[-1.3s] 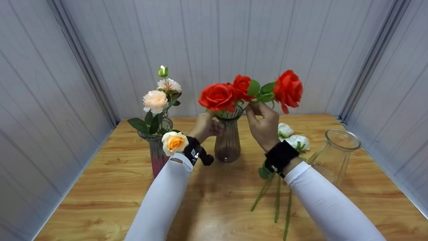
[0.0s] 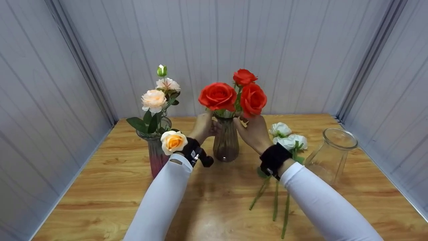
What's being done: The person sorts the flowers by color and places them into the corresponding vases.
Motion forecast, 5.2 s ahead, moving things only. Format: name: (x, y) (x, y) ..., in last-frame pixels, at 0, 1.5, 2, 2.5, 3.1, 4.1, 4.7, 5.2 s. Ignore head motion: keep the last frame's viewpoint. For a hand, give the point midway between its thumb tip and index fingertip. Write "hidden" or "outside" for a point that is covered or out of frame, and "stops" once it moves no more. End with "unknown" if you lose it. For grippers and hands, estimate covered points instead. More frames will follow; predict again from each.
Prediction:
short-stemmed white rose: (273, 167) (273, 167) (273, 167) (273, 167) (273, 167) (273, 169) (275, 163) (281, 157)
left hand: (215, 111) (237, 144) (250, 157) (257, 167) (263, 175) (265, 174) (271, 170) (283, 170)
right hand: (233, 118) (290, 120) (315, 118) (334, 122) (345, 130) stops

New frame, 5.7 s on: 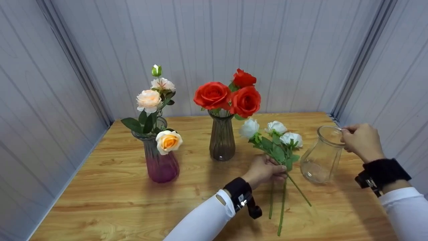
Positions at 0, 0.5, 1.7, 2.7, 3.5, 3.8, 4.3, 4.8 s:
short-stemmed white rose: (275, 155) (264, 143) (269, 127) (300, 111) (304, 121) (310, 122) (310, 120) (313, 126)
left hand: (284, 167) (273, 152) (282, 138) (306, 125) (306, 129) (310, 131) (306, 128) (303, 118)

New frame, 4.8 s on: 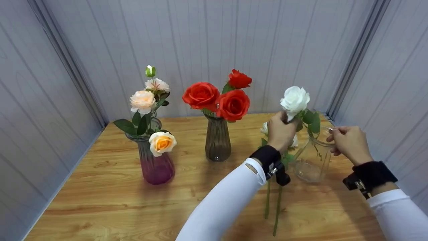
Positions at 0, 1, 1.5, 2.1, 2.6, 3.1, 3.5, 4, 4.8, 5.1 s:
leafy white rose: (270, 178) (270, 178) (271, 165) (266, 163) (265, 159) (269, 149) (275, 140) (276, 128) (258, 109) (240, 112)
left hand: (297, 118) (268, 150) (267, 162) (262, 163) (264, 161) (273, 155) (282, 152) (286, 143) (275, 124) (267, 119)

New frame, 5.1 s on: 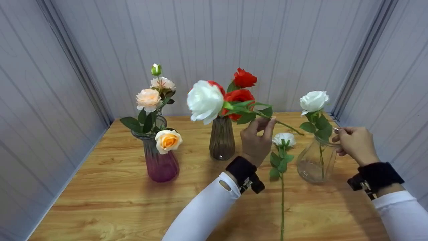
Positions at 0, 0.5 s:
leafy white rose: (248, 112) (240, 107)
left hand: (272, 118) (265, 112)

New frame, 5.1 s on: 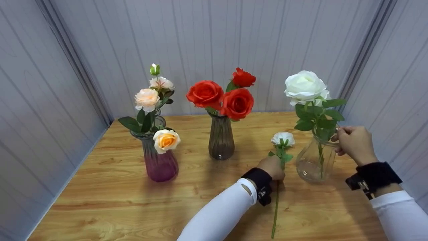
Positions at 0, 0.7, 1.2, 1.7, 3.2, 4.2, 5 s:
long-stemmed white rose: (278, 181) (273, 173) (273, 170) (276, 161) (278, 127) (259, 115) (254, 101)
left hand: (277, 177) (273, 173) (273, 169) (277, 161) (285, 137) (273, 123) (274, 108)

